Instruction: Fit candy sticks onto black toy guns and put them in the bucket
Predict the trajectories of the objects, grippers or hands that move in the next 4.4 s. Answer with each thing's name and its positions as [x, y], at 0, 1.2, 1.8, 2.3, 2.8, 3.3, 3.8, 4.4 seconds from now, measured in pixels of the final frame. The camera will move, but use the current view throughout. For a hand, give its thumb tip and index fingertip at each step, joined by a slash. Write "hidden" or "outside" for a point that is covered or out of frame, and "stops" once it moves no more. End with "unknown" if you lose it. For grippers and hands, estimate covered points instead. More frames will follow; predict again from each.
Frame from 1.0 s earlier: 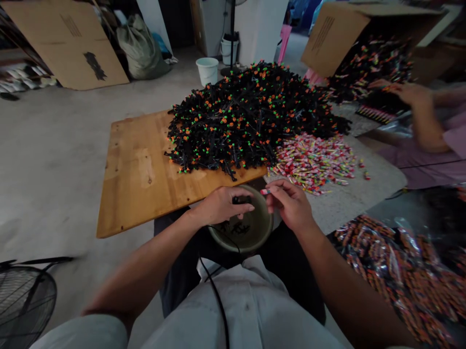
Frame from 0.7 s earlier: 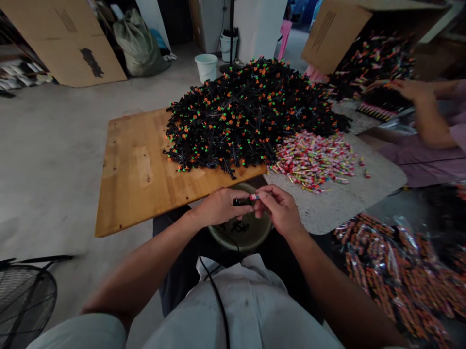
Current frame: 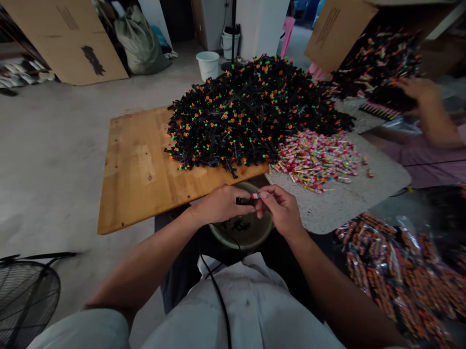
bunch of black toy guns: hidden [226, 169] [235, 183] [237, 191] [241, 189] [242, 199] [239, 210] hidden
pink candy stick: hidden hidden [259, 183] [259, 181] [261, 186] [260, 192] [251, 204] hidden
left hand: [254, 209]/[254, 209] [227, 171]/[231, 171] [243, 179]/[243, 176] [252, 185]/[249, 189] [254, 190]/[254, 194] [258, 200]/[249, 208] [246, 215]/[242, 219] [261, 172]/[270, 163]
right hand: [260, 193]/[258, 195] [269, 171]/[270, 169] [260, 186]/[260, 186] [266, 181]/[262, 179] [268, 184]/[264, 184] [261, 187]/[260, 186] [254, 202]/[251, 200] [290, 177]/[292, 177]

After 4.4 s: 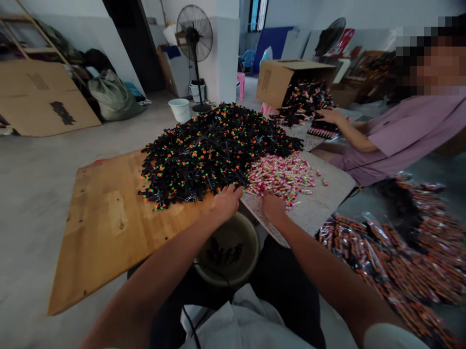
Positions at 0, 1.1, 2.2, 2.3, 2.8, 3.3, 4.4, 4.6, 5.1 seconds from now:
bunch of black toy guns: hidden [193, 193] [207, 220] [209, 220] [212, 225] [214, 227] hidden hidden hidden
pink candy stick: hidden [250, 203] [218, 211] [219, 212] [218, 215] [220, 219] hidden hidden hidden
black toy gun: hidden hidden hidden hidden hidden hidden [187, 215] [185, 207] [201, 215]
left hand: [236, 198]/[243, 189] [194, 177]/[195, 183] [223, 224]/[218, 225] [223, 226]/[219, 228] [224, 231]/[225, 233] [224, 235]/[226, 235] [183, 217]/[194, 209] [179, 219]/[191, 209] [199, 219]/[203, 212]
right hand: [263, 198]/[266, 197] [250, 207]/[248, 205] [218, 210]/[220, 209] [218, 210]/[219, 210] [219, 214]/[220, 213] [222, 218]/[221, 218] [250, 201]/[247, 198] [247, 198]/[247, 196] [224, 216]/[223, 215]

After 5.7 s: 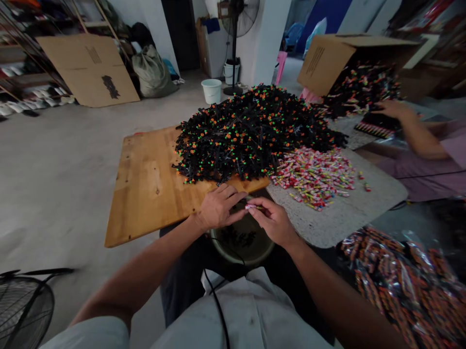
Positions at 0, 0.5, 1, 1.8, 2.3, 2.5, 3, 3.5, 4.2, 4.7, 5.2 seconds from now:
black toy gun: [237, 207] [241, 206] [242, 208] [244, 214] [246, 214] [247, 212] [250, 212] [248, 212] [249, 221] [247, 226] hidden
pink candy stick: [252, 207] [251, 207] [251, 208] [254, 215] [256, 215] [261, 214] [259, 216] [260, 214] [260, 220] [257, 224] hidden
left hand: [246, 209]/[247, 196] [246, 210]/[243, 198] [248, 212]/[243, 203] [251, 219]/[250, 203] [249, 218]/[254, 206] [247, 215]/[255, 205] [249, 214]/[257, 206] [248, 214]/[252, 205] [257, 227]/[250, 221] [252, 230]/[248, 227] [239, 177]/[247, 173]
right hand: [249, 208]/[246, 205] [249, 208]/[246, 209] [250, 209]/[247, 211] [254, 217]/[249, 214] [256, 215]/[252, 215] [261, 215]/[256, 214] [258, 218]/[255, 216] [256, 217]/[253, 213] [255, 221]/[254, 219] [263, 221]/[260, 222] [291, 196]/[291, 197]

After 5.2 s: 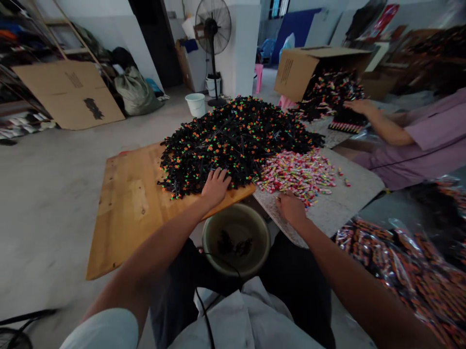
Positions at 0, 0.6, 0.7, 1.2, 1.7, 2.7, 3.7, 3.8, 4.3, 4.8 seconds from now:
bunch of black toy guns: hidden [215, 190] [214, 188] [228, 193] [235, 205] [234, 210] [233, 214] [233, 213] [232, 218] [233, 221]
pink candy stick: hidden [254, 206] [251, 208] [249, 198] [246, 199] [245, 204] [246, 208] [246, 208] [245, 214] [246, 218]
left hand: [226, 187]/[233, 182] [217, 187]/[218, 180] [214, 186]/[214, 179] [234, 190]/[230, 194] [244, 210]/[240, 211] [244, 219]/[236, 220] [243, 222]/[236, 223] [244, 223]/[237, 224] [241, 231]/[236, 231] [241, 234]/[245, 230]
right hand: [278, 200]/[279, 200] [253, 206]/[257, 207] [249, 207]/[253, 208] [247, 198]/[248, 198] [244, 197]/[244, 196] [244, 204]/[240, 202] [243, 210]/[239, 208] [243, 211]/[239, 208] [243, 216]/[237, 216] [243, 222]/[239, 219]

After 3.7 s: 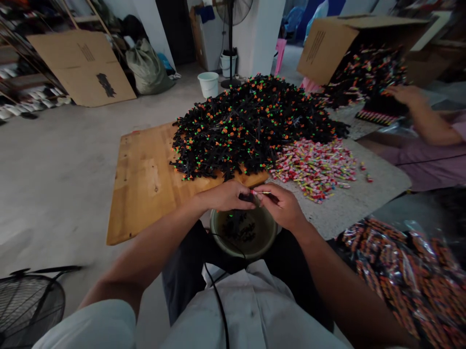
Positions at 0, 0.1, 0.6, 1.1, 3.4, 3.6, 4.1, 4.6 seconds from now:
pink candy stick: [261, 193] [261, 193] [259, 199] [259, 203] hidden hidden hidden hidden
bunch of black toy guns: hidden hidden hidden hidden [235, 220] [243, 220] [247, 215] [244, 213]
left hand: [256, 207]/[248, 208] [257, 208]/[249, 209] [253, 215]/[248, 215] [254, 218]/[257, 215] [232, 206]/[230, 209] [234, 208]/[236, 204] [250, 230]/[252, 204] [253, 221]/[250, 214]
right hand: [257, 195]/[253, 193] [258, 195]/[253, 193] [257, 201]/[251, 200] [256, 206]/[251, 203] [244, 217]/[245, 217] [248, 216]/[248, 214] [250, 221]/[242, 211] [249, 204]/[250, 195]

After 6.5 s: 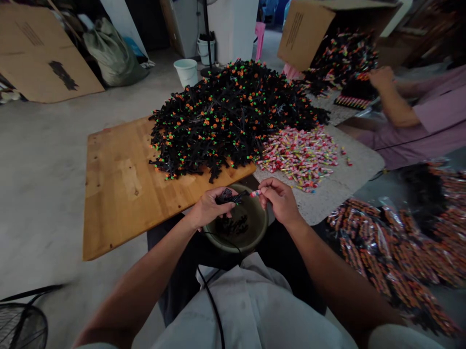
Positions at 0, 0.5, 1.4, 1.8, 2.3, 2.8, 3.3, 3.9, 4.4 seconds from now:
bunch of black toy guns: [228, 198] [229, 199] [217, 195] [227, 203] [229, 198] [228, 202] [230, 211] hidden hidden
pink candy stick: hidden hidden hidden [299, 185] [247, 193] [246, 196] [244, 200] hidden hidden
left hand: [238, 205]/[236, 197] [239, 206]/[238, 198] [226, 196]/[224, 195] [235, 197]/[234, 197] [237, 197]/[243, 194] [238, 201]/[243, 203] [240, 210]/[240, 216] [222, 167]/[210, 160] [205, 179]/[208, 165]
right hand: [260, 188]/[260, 191] [259, 189]/[260, 192] [280, 190]/[276, 187] [294, 188]/[294, 188] [249, 191]/[250, 190] [246, 195]/[247, 194] [242, 199]/[242, 199] [259, 195]/[254, 194] [269, 167]/[276, 165]

